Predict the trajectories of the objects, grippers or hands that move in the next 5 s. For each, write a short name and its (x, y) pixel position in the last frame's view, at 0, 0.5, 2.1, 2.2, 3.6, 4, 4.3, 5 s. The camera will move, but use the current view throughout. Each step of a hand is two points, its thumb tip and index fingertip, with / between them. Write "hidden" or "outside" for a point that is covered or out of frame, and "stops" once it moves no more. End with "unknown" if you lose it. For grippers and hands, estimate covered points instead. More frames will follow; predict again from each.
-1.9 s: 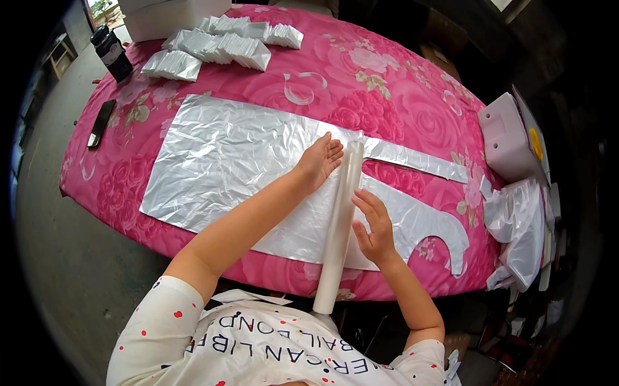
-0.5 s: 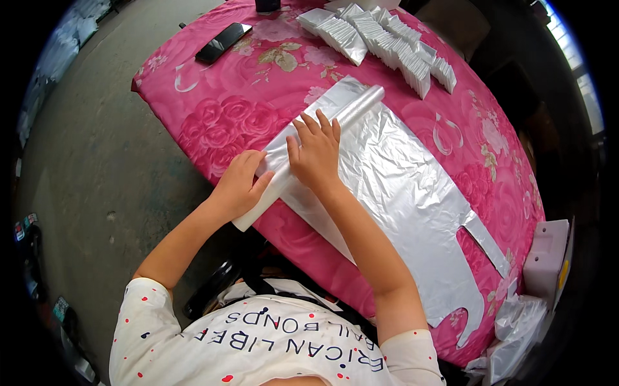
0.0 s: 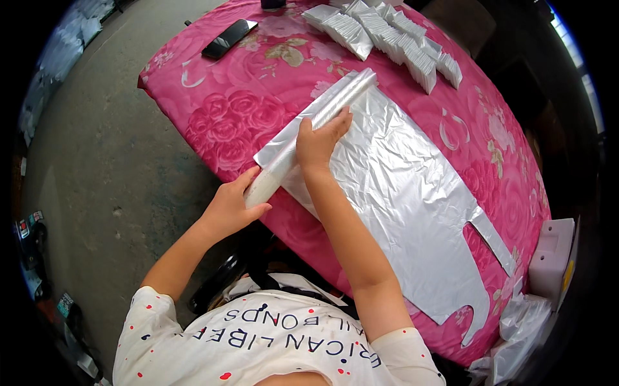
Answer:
white plastic tube: (309, 133) (390, 195) (395, 255) (410, 250) (427, 246) (460, 211) stops
thin white plastic apron: (317, 125) (399, 174) (411, 227) (411, 228) (401, 242) (406, 238) (404, 241) (419, 239)
left hand: (272, 210)/(264, 173) (339, 227)/(339, 223) (357, 250)/(374, 233) (372, 246)/(391, 229) (353, 306)/(385, 281) (346, 289)/(375, 280) (355, 275)/(375, 275) (404, 240)/(411, 218)
right hand: (311, 118)/(346, 107) (380, 177)/(382, 163) (460, 202)/(458, 205) (458, 199)/(456, 203) (419, 257)/(425, 237) (438, 233)/(440, 215) (401, 273)/(398, 253) (415, 247)/(411, 248)

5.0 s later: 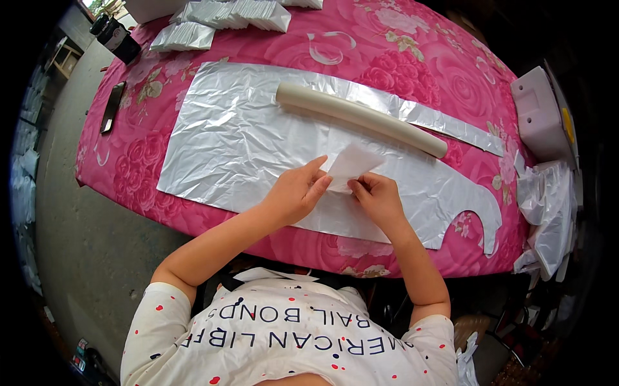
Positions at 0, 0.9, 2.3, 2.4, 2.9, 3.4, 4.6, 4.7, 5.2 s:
white plastic tube: (364, 118) (364, 118) (364, 118) (364, 118) (364, 118) (364, 118) (369, 128) (369, 136) (379, 188)
thin white plastic apron: (348, 172) (344, 159) (348, 166) (349, 166) (340, 170) (254, 267) (363, 58) stops
left hand: (325, 182)/(325, 156) (323, 181)/(337, 159) (338, 173)/(344, 138) (351, 185)/(351, 144) (358, 201)/(346, 143) (259, 255)/(266, 255) (279, 235)/(283, 208) (304, 229)/(310, 195) (375, 220)/(387, 174)
right hand: (352, 182)/(350, 185) (362, 172)/(347, 153) (351, 160)/(357, 177) (352, 159)/(357, 177) (365, 181)/(373, 171) (276, 201)/(287, 162) (393, 152)/(401, 129) (396, 183)/(408, 160) (456, 206)/(468, 190)

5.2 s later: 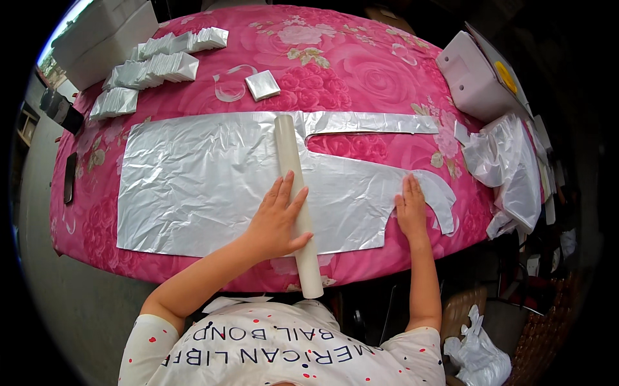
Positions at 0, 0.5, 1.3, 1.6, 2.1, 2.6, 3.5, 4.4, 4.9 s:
white plastic tube: (298, 205) (300, 209) (302, 210) (302, 213) (298, 212) (298, 212) (302, 214) (171, 208) (145, 207)
thin white plastic apron: (266, 181) (264, 181) (251, 190) (245, 185) (242, 187) (239, 184) (237, 184) (200, 188) (174, 176)
left hand: (307, 234)/(305, 189) (316, 237)/(315, 193) (173, 181)/(173, 166) (286, 213)/(289, 183) (286, 213)/(285, 182) (286, 214)/(286, 184) (268, 128)/(285, 131) (124, 259)/(135, 246) (159, 270)/(158, 247)
right hand: (398, 197)/(407, 178) (404, 199)/(409, 199) (295, 284)/(318, 280) (295, 283)/(316, 283) (307, 125)/(299, 142) (403, 83)/(390, 69) (305, 211)/(304, 183) (168, 223)/(153, 200) (122, 189)/(139, 172)

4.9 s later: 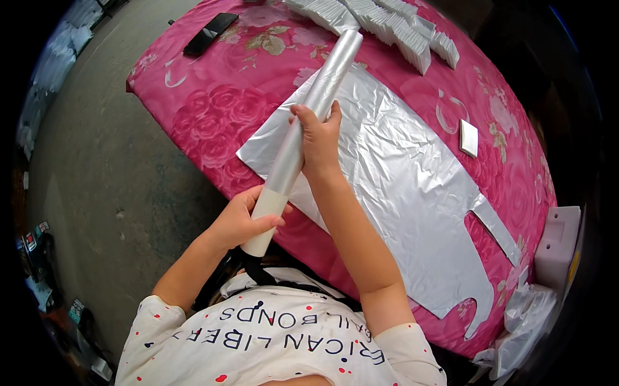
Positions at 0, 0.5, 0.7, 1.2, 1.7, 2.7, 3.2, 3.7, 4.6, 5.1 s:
white plastic tube: (300, 140) (408, 170) (412, 172) (343, 229) (337, 232) (385, 226) (394, 219) (434, 216) (436, 168) (436, 175)
thin white plastic apron: (309, 116) (432, 159) (430, 166) (376, 222) (363, 228) (403, 198) (414, 199) (394, 208) (393, 219) (393, 225)
left hand: (284, 223)/(284, 189) (352, 228)/(358, 235) (366, 231)/(362, 211) (298, 280)/(307, 270) (294, 280)/(302, 275) (363, 232)/(379, 215) (351, 281)/(380, 242) (359, 296)/(380, 259) (334, 289)/(372, 273) (347, 278)/(369, 279)
right hand: (299, 107)/(318, 102) (417, 167)/(410, 143) (402, 180)/(404, 158) (460, 177)/(453, 172) (419, 198)/(416, 203) (454, 175)/(450, 177) (463, 173)/(462, 169) (435, 230)/(452, 217) (438, 178)/(452, 162) (387, 262)/(382, 245)

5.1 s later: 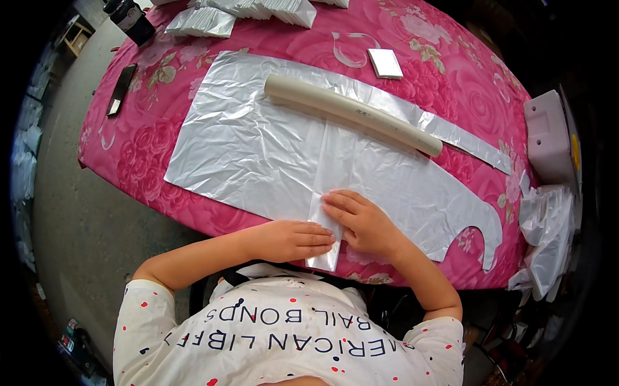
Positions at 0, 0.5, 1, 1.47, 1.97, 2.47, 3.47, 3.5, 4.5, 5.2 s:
thin white plastic apron: (333, 183) (330, 194) (339, 165) (338, 165) (338, 187) (342, 182) (334, 178) (334, 177) (244, 242) (394, 65)
left hand: (307, 254)/(330, 247) (311, 229)/(326, 196) (333, 219)/(336, 175) (318, 201)/(332, 172) (316, 215)/(335, 200) (322, 206)/(326, 180) (351, 213)/(345, 153) (351, 213)/(345, 152) (245, 248)/(245, 239) (250, 234)/(247, 218)
right hand: (344, 223)/(327, 208) (346, 209)/(340, 199) (347, 176)/(348, 182) (348, 185)/(348, 162) (355, 199)/(346, 188) (352, 198)/(352, 195) (354, 194)/(363, 189) (355, 197)/(367, 188) (265, 237)/(263, 234) (400, 74)/(407, 68)

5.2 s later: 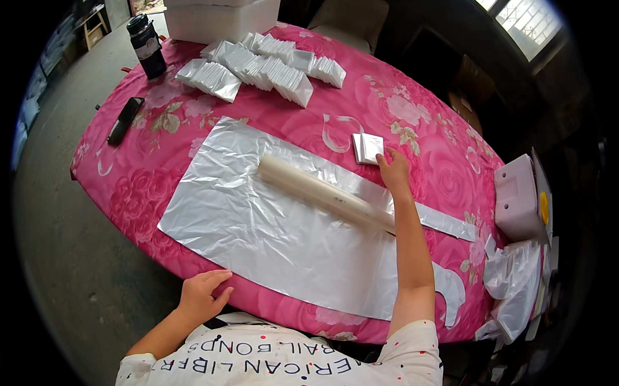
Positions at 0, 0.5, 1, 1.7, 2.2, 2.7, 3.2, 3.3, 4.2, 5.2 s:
white plastic tube: (331, 196) (355, 231) (359, 264) (361, 267) (359, 269) (350, 262) stops
thin white plastic apron: (300, 222) (300, 222) (300, 222) (314, 223) (286, 223) (282, 211) (283, 212) (285, 213) (286, 214) (277, 210)
left hand: (232, 290)/(230, 276) (313, 288)/(325, 266) (347, 306)/(363, 274) (351, 304)/(369, 277) (256, 213)/(256, 214) (324, 264)/(342, 247) (333, 277)/(345, 251) (335, 277)/(346, 251) (332, 278)/(345, 253) (359, 182)/(366, 193)
right hand: (376, 156)/(384, 150) (368, 288)/(377, 271) (427, 287)/(438, 275) (431, 292)/(434, 294) (330, 323)/(344, 315) (322, 331)/(332, 330) (337, 306)/(346, 310) (353, 272)/(354, 286) (435, 180)/(426, 167) (354, 291)/(359, 270)

